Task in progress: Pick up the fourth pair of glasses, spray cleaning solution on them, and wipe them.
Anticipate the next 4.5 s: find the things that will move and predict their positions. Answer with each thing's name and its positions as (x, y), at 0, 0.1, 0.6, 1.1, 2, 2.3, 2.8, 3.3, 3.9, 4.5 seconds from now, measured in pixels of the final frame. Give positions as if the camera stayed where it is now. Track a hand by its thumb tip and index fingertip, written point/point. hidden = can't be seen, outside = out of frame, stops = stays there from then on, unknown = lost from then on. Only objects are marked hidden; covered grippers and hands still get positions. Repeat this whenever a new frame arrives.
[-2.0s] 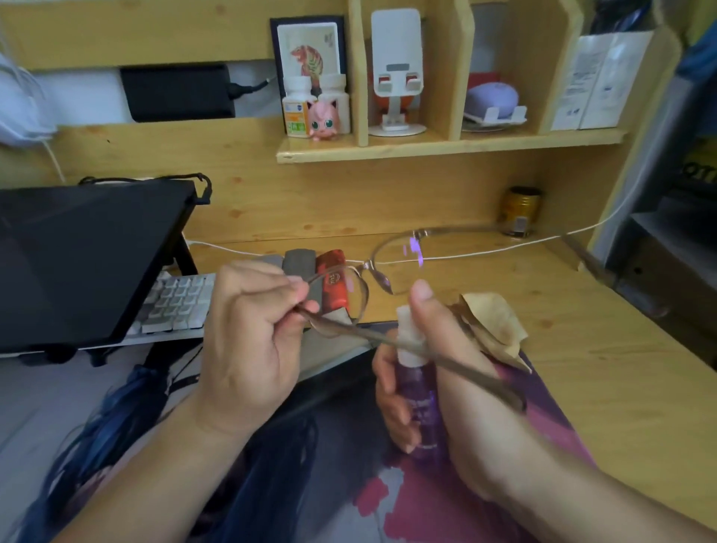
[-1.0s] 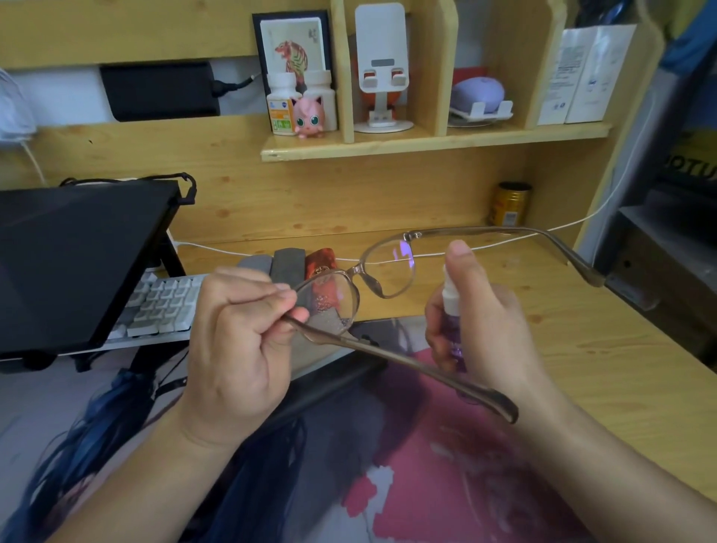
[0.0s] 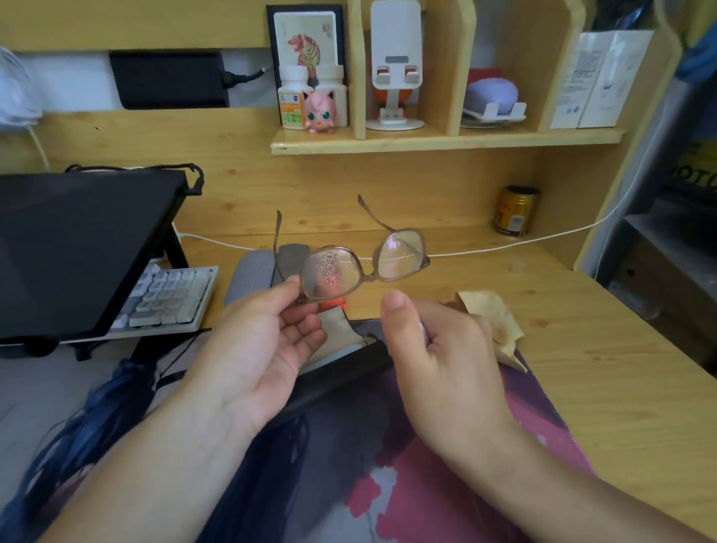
brown-framed glasses: (369, 277) (358, 276) (361, 277) (372, 288) (367, 291) (364, 286) (353, 273) (343, 268) stops
purple spray bottle: (423, 336) (429, 332) (459, 311) (621, 280) (607, 297) stops
yellow cleaning cloth: (494, 322) (494, 322) (494, 322) (494, 322) (494, 322) (492, 321) (503, 303) (493, 304) (510, 292) (469, 456)
left hand: (300, 276)/(313, 282) (293, 277)/(304, 282) (299, 282)/(304, 286) (301, 284)/(310, 293) (292, 278)/(302, 291) (288, 275)/(298, 287) (275, 266)/(283, 278) (268, 264)/(277, 275) (265, 263)/(275, 272) (270, 267)/(276, 276)
right hand: (390, 288)/(427, 351) (399, 292)/(429, 358) (465, 258)/(461, 327) (584, 248)/(583, 265) (505, 296)/(523, 337) (508, 271)/(514, 299) (499, 235)/(514, 249) (495, 207)/(516, 230) (469, 217)/(471, 247) (492, 356)/(482, 355)

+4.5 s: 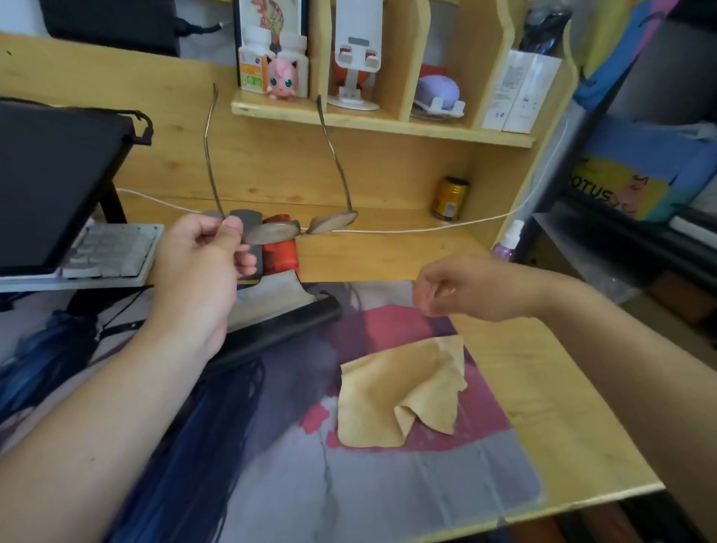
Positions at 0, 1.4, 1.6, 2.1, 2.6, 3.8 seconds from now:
brown-framed glasses: (304, 231) (310, 231) (310, 230) (316, 231) (341, 280) (343, 285)
yellow cleaning cloth: (401, 390) (428, 298) (422, 300) (452, 290) (470, 296) (390, 309)
left hand: (231, 221)/(238, 229) (238, 222)/(245, 231) (237, 222)/(246, 230) (240, 217)/(249, 226) (281, 212)/(284, 218) (285, 229)/(296, 229)
right hand: (424, 309)/(416, 309) (414, 239)/(442, 245) (409, 223)/(429, 255) (433, 201)/(439, 179) (417, 209)/(443, 216) (375, 221)/(383, 228)

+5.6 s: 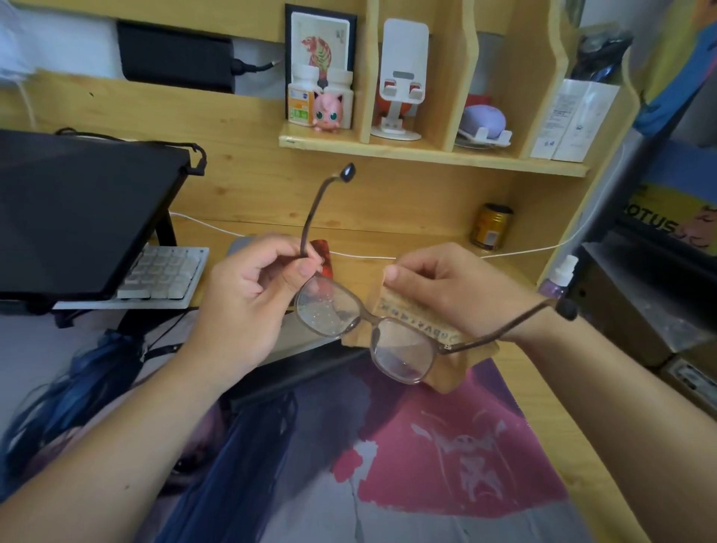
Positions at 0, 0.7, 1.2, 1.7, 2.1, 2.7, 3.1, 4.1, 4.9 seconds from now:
brown-framed glasses: (370, 318) (361, 317) (376, 331) (367, 332) (368, 338) (368, 342) (372, 339) (366, 334) (357, 340)
yellow cleaning cloth: (431, 339) (410, 352) (425, 404) (405, 407) (391, 405) (385, 418) (397, 413) (375, 409) (387, 425)
left hand: (312, 258)/(320, 260) (310, 254)/(318, 260) (326, 263)/(338, 267) (322, 262)/(330, 266) (323, 266)/(333, 269) (325, 272)/(335, 275) (323, 263)/(332, 266) (325, 262)/(338, 265) (317, 263)/(331, 263)
right hand: (379, 268)/(408, 304) (421, 290)/(406, 337) (396, 390)/(386, 384) (384, 401)/(385, 396) (396, 416)/(369, 393) (370, 411)/(359, 391) (375, 372)/(379, 382) (357, 393)/(345, 372) (385, 431)/(365, 417)

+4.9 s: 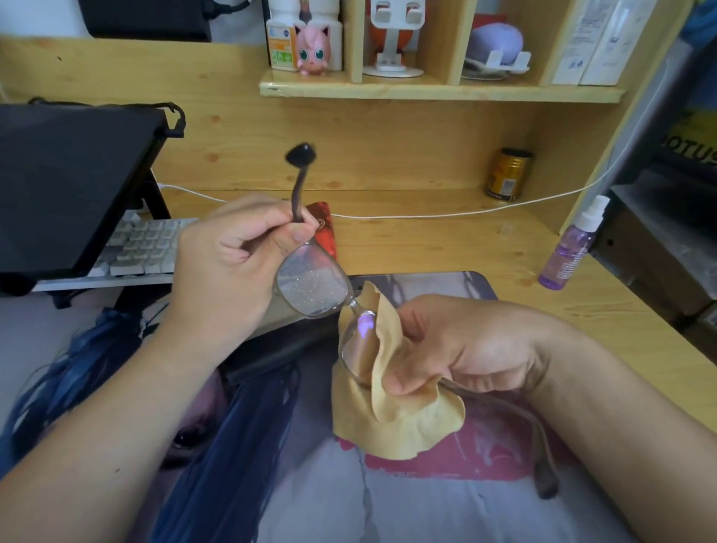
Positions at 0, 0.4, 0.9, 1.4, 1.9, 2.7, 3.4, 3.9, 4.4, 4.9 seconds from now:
brown-framed glasses: (354, 303) (367, 301) (351, 262) (325, 226) (352, 219) (379, 243) (369, 243) (347, 252) (364, 294) (378, 324)
yellow cleaning cloth: (392, 392) (376, 370) (423, 293) (414, 261) (409, 256) (429, 257) (411, 266) (398, 292) (446, 256) (365, 283)
left hand: (304, 221)/(316, 218) (316, 222)/(329, 220) (278, 195)/(287, 202) (232, 178)/(247, 193) (266, 197)/(267, 207) (301, 216)/(304, 221) (292, 211)/(300, 217) (266, 201)/(279, 203) (309, 220)/(318, 223) (338, 248)/(348, 245)
right hand: (390, 397)/(367, 384) (360, 357)/(354, 342) (407, 259)/(386, 257) (418, 260)/(400, 251) (400, 255)/(393, 255) (399, 260)/(396, 246) (401, 259)/(388, 252) (395, 258)/(384, 282) (440, 239)/(433, 234) (372, 233)/(358, 286)

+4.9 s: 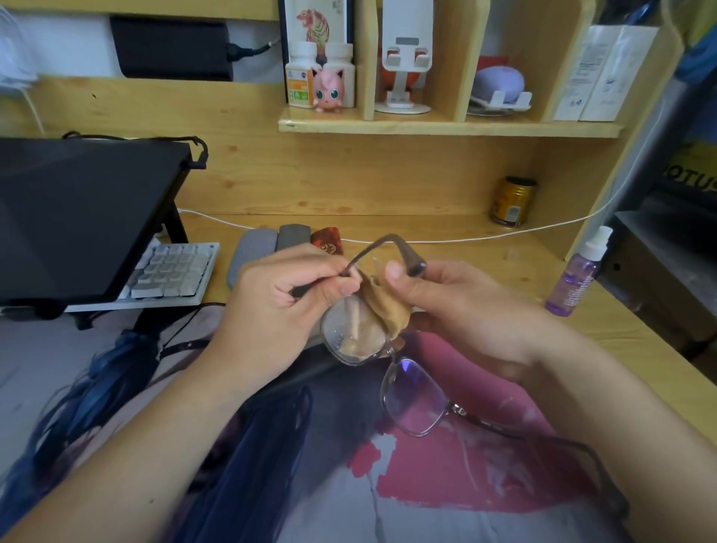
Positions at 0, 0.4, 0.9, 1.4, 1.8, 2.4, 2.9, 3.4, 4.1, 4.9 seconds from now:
brown-framed glasses: (390, 352) (399, 367) (389, 389) (405, 388) (409, 412) (398, 380) (393, 407) (400, 397) (386, 412) (369, 330)
yellow cleaning cloth: (378, 311) (365, 349) (355, 366) (365, 357) (367, 373) (373, 346) (385, 376) (373, 368) (394, 381) (413, 311)
left hand: (352, 278)/(362, 275) (362, 285)/(376, 291) (365, 300)/(372, 302) (362, 300)/(374, 295) (391, 314)/(394, 314) (366, 287)/(379, 295) (378, 294)/(378, 314) (376, 290)/(384, 304) (374, 294)/(370, 308) (319, 242)/(329, 249)
right hand: (385, 265)/(371, 314) (358, 336)/(344, 318) (352, 373)/(319, 373) (345, 318)/(332, 353) (354, 402)/(336, 388) (349, 321)/(338, 328) (370, 394)/(343, 394) (333, 357)/(332, 352) (368, 400)/(367, 390) (391, 298)/(390, 293)

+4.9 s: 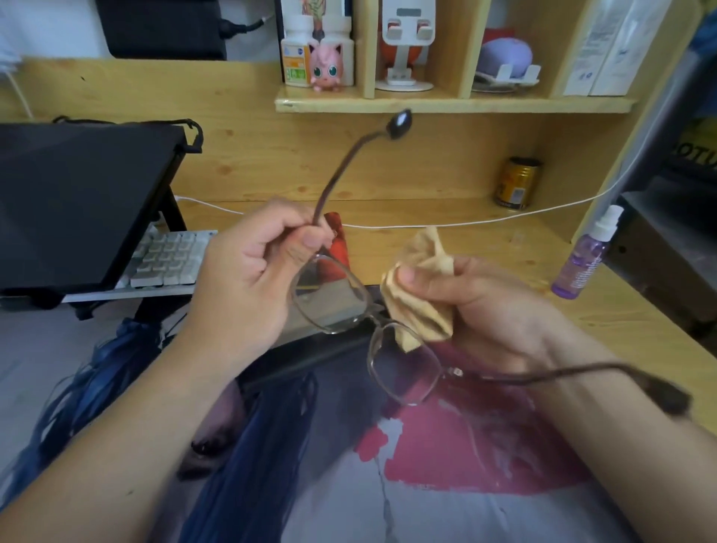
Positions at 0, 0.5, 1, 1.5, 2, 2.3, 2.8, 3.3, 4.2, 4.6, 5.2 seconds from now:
brown-framed glasses: (375, 313) (402, 363) (410, 404) (409, 417) (408, 392) (404, 366) (389, 422) (407, 360) (342, 253) (338, 228) (374, 263)
yellow cleaning cloth: (419, 293) (394, 298) (387, 366) (375, 381) (375, 356) (376, 327) (380, 387) (379, 323) (446, 291) (379, 259) (395, 296)
left hand: (321, 223)/(332, 231) (358, 249)/(375, 258) (381, 272)/(384, 290) (384, 286)/(384, 299) (379, 280)/(384, 294) (367, 264)/(372, 276) (385, 291)/(383, 306) (372, 265)/(374, 286) (231, 194)/(256, 209) (240, 202)/(253, 208) (308, 227)/(311, 235)
right hand: (396, 281)/(395, 276) (396, 250)/(333, 278) (378, 383)/(363, 371) (374, 396)/(355, 381) (344, 361)/(353, 313) (357, 315)/(359, 274) (365, 400)/(346, 353) (363, 314)/(361, 258) (443, 267)/(422, 267) (388, 246)/(368, 225) (382, 276)/(374, 265)

